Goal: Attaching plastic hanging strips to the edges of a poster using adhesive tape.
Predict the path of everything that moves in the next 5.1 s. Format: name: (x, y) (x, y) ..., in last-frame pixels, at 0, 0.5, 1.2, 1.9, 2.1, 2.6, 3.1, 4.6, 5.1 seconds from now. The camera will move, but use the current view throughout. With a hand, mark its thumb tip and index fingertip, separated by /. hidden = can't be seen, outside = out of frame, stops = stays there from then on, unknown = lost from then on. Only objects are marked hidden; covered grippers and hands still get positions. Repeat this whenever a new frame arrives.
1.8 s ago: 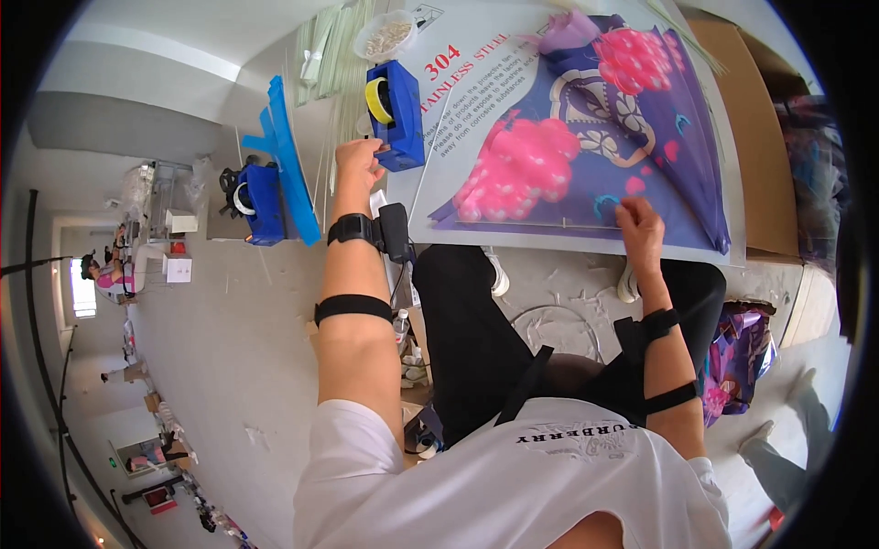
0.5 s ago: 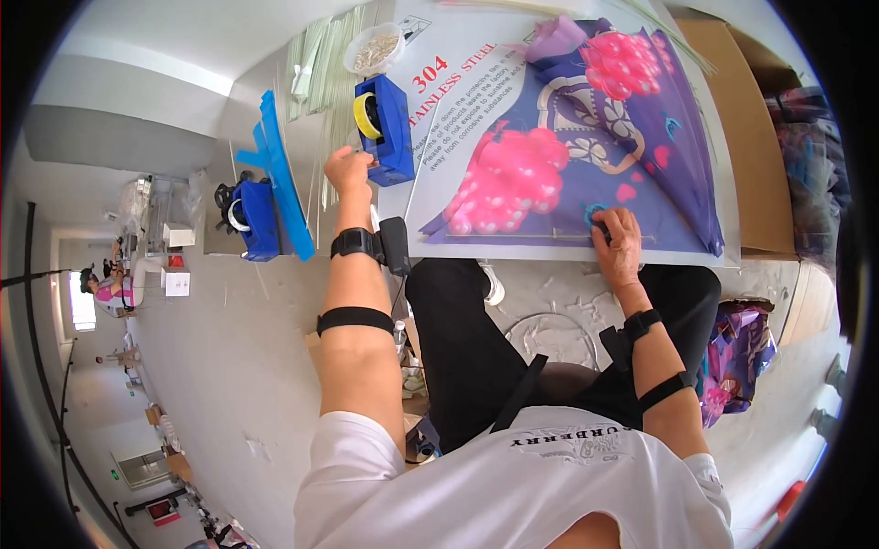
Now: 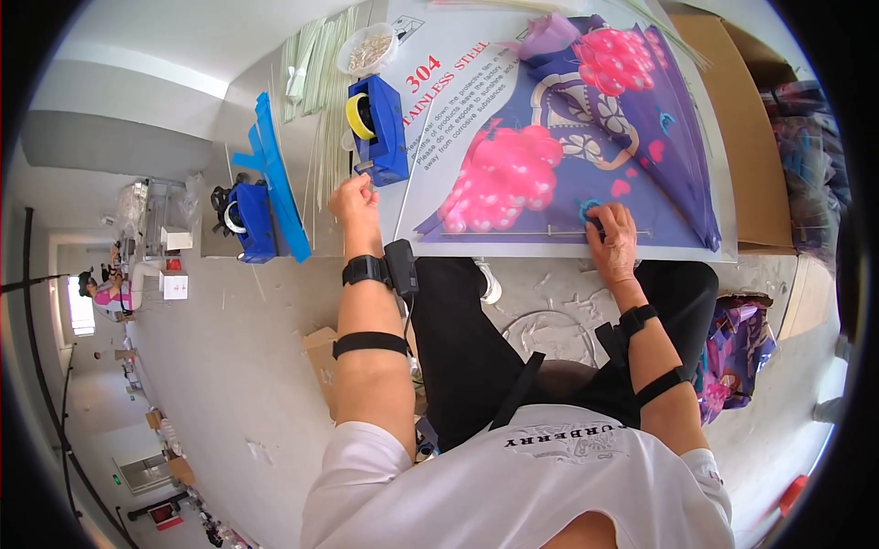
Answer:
strip of clear tape: (365, 170) (476, 200) (552, 217) (557, 230) (554, 229) (543, 232) (542, 231) hidden hidden
left hand: (367, 178)/(359, 176) (464, 202)/(454, 191) (543, 219)/(540, 208) (548, 218)/(545, 207) (540, 212)/(532, 192) (525, 234)/(532, 230) (523, 233)/(530, 231) (596, 248)/(616, 226) (609, 255)/(631, 233)
right hand: (593, 227)/(595, 216) (594, 226)/(593, 216) (592, 228)/(591, 218) (570, 237)/(587, 216) (568, 236)/(586, 215) (562, 225)/(584, 214) (561, 228)/(584, 218) (660, 229)/(660, 226) (651, 231)/(652, 227)

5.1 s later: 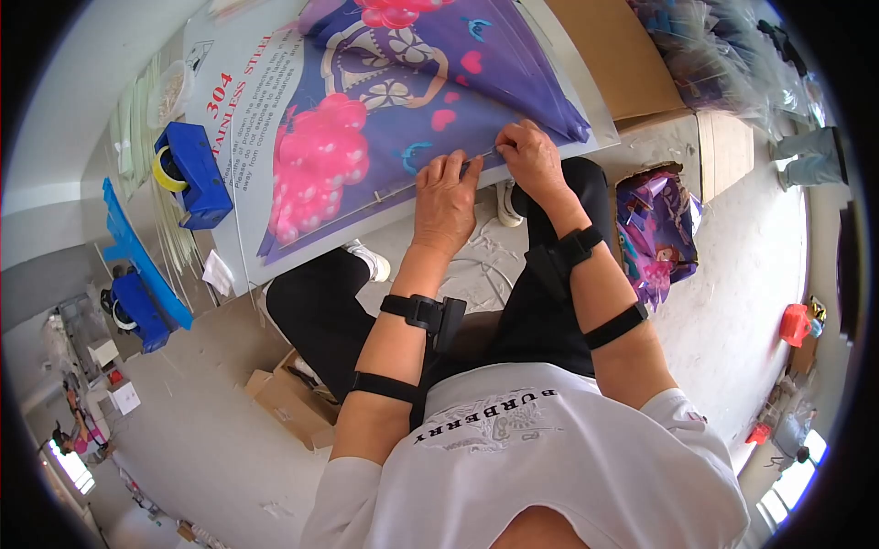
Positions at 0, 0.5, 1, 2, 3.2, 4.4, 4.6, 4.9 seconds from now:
strip of clear tape: hidden hidden hidden hidden (473, 154) (471, 156) (456, 164) (442, 169)
left hand: (463, 191)/(478, 159) (465, 174)/(471, 155) (489, 160)/(488, 154) (489, 154)/(480, 150) (463, 151)/(457, 159) (460, 159)/(456, 162) (432, 174)/(428, 177) (406, 181)/(401, 186)
right hand: (504, 146)/(503, 142) (501, 157)/(505, 150) (507, 163)/(512, 157) (499, 156)/(509, 154) (486, 156)/(504, 152) stops

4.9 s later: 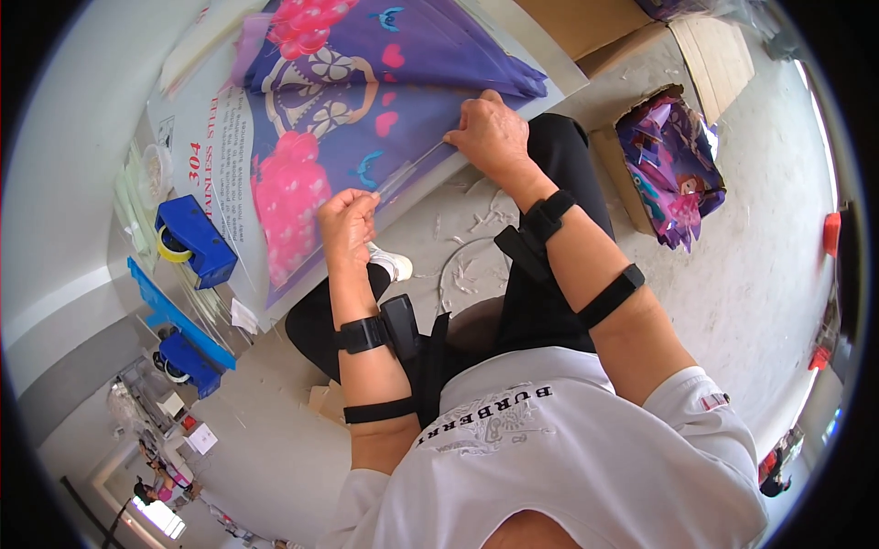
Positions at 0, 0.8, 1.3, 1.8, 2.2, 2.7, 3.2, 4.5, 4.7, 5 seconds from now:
strip of clear tape: (407, 170) (410, 166) (410, 164) (423, 156) (424, 157) (436, 149) (436, 145) hidden hidden hidden
left hand: (374, 193)/(371, 200) (397, 168)/(393, 170) (395, 162)/(393, 163) (428, 203)/(401, 165) (452, 196)/(408, 164) (460, 196)/(423, 155) (458, 191)/(440, 139) (350, 240)/(306, 234) (348, 235)/(302, 230) (354, 228)/(306, 221)
right hand: (452, 140)/(466, 126) (428, 177)/(436, 156) (426, 154)/(431, 152) (436, 141)/(442, 140) (441, 143)/(448, 142) (457, 134)/(465, 133) (463, 124)/(474, 115) (486, 170)/(448, 131) (496, 150)/(453, 114) (506, 123)/(465, 99)

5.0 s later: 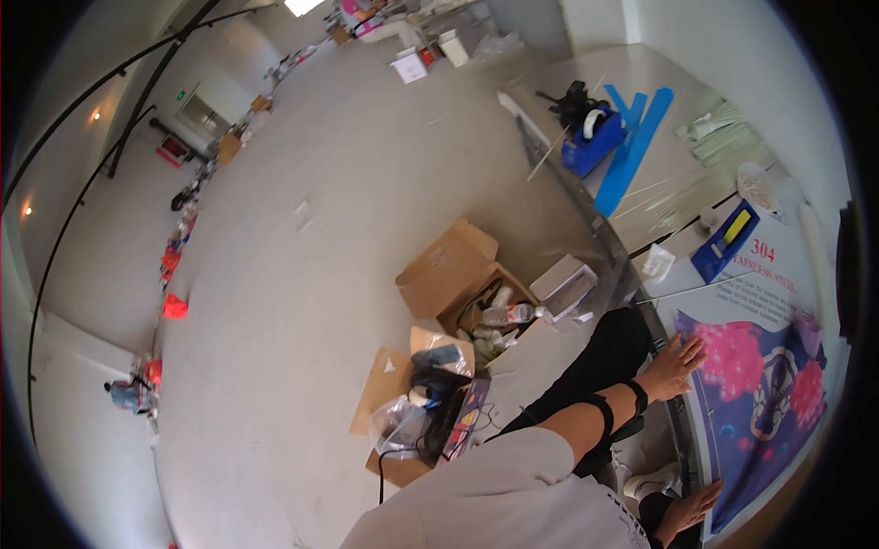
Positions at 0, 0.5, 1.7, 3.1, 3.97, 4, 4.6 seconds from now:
purple printed poster sheet: (742, 401) (742, 401) (729, 404) (730, 393) (791, 428) (792, 432) (785, 437)
left hand: (687, 394)/(704, 355) (684, 393)/(701, 353) (663, 314)/(660, 311) (715, 356)/(724, 342) (679, 408)/(707, 384) stops
right hand: (698, 502)/(722, 480) (691, 508)/(724, 480) (681, 500)/(715, 478) (713, 463)/(718, 467) (756, 473)/(754, 479) (758, 473)/(756, 480) (765, 491)/(766, 490)

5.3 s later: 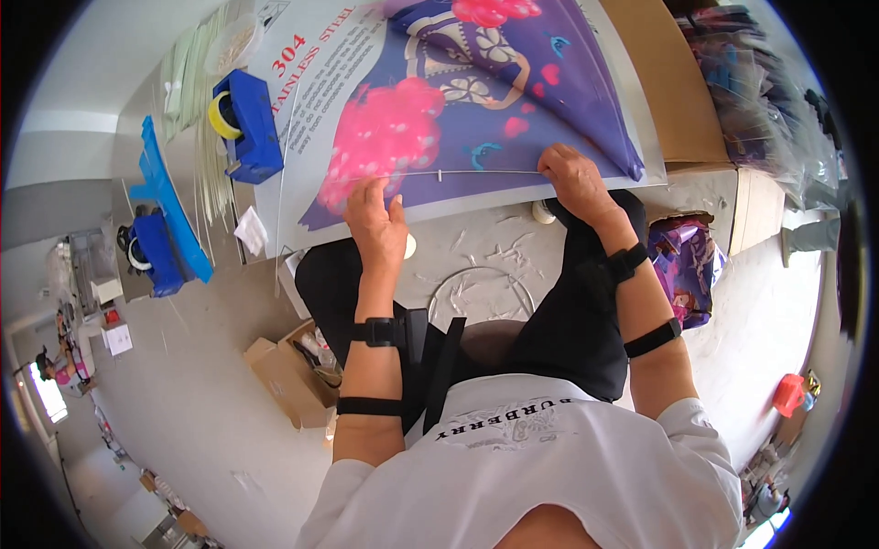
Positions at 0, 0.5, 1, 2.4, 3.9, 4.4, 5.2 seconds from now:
left hand: (401, 200)/(388, 178) (420, 181)/(417, 178) (431, 191)/(431, 188) stops
right hand: (554, 169)/(550, 167) (552, 159)/(548, 154) (554, 172)/(551, 168) (555, 173)/(551, 169) (480, 218)/(483, 211) (459, 186)/(457, 179) (457, 185)/(458, 181)

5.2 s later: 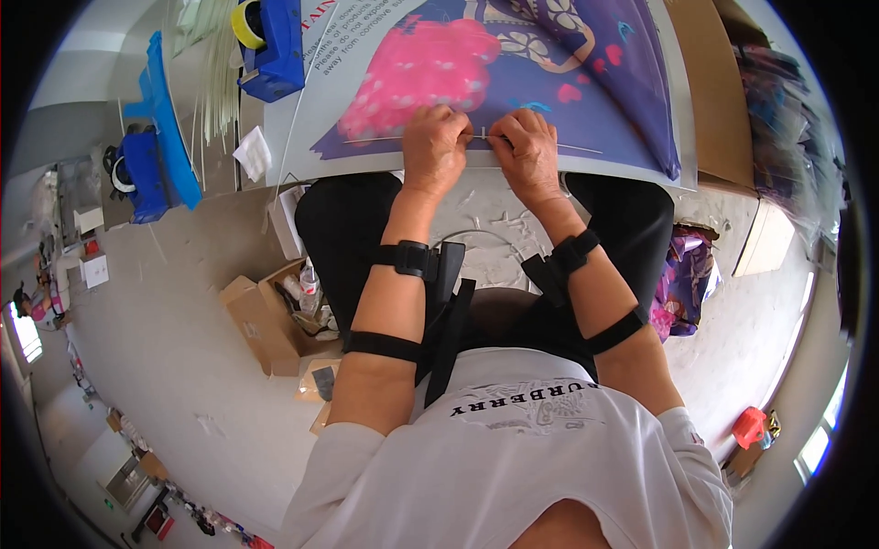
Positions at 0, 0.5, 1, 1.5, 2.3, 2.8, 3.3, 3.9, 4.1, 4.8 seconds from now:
plain thin plastic rod: (290, 135) (290, 135) (290, 135) (290, 135) (307, 135) (321, 209) (302, 204) (306, 219) (302, 220) (322, 118)
strip of clear tape: hidden hidden hidden hidden hidden hidden (268, 62) (321, 279) (324, 283) (319, 255)
left hand: (466, 135)/(465, 133) (467, 137)/(467, 133) (469, 136)/(470, 134) (469, 140)/(470, 132) (308, 141)/(303, 143) (315, 216)/(318, 216) (263, 65)/(258, 71) (326, 311)/(328, 312) (336, 323)/(335, 328) (330, 343)/(327, 342)
right hand: (494, 139)/(497, 136) (494, 140)/(498, 136) (493, 141)/(499, 136) (493, 141)/(499, 135) (422, 154)/(429, 157) (328, 217)/(332, 224) (308, 218)/(312, 226) (305, 208)/(307, 218) (301, 207)/(303, 217) (321, 111)/(328, 117)

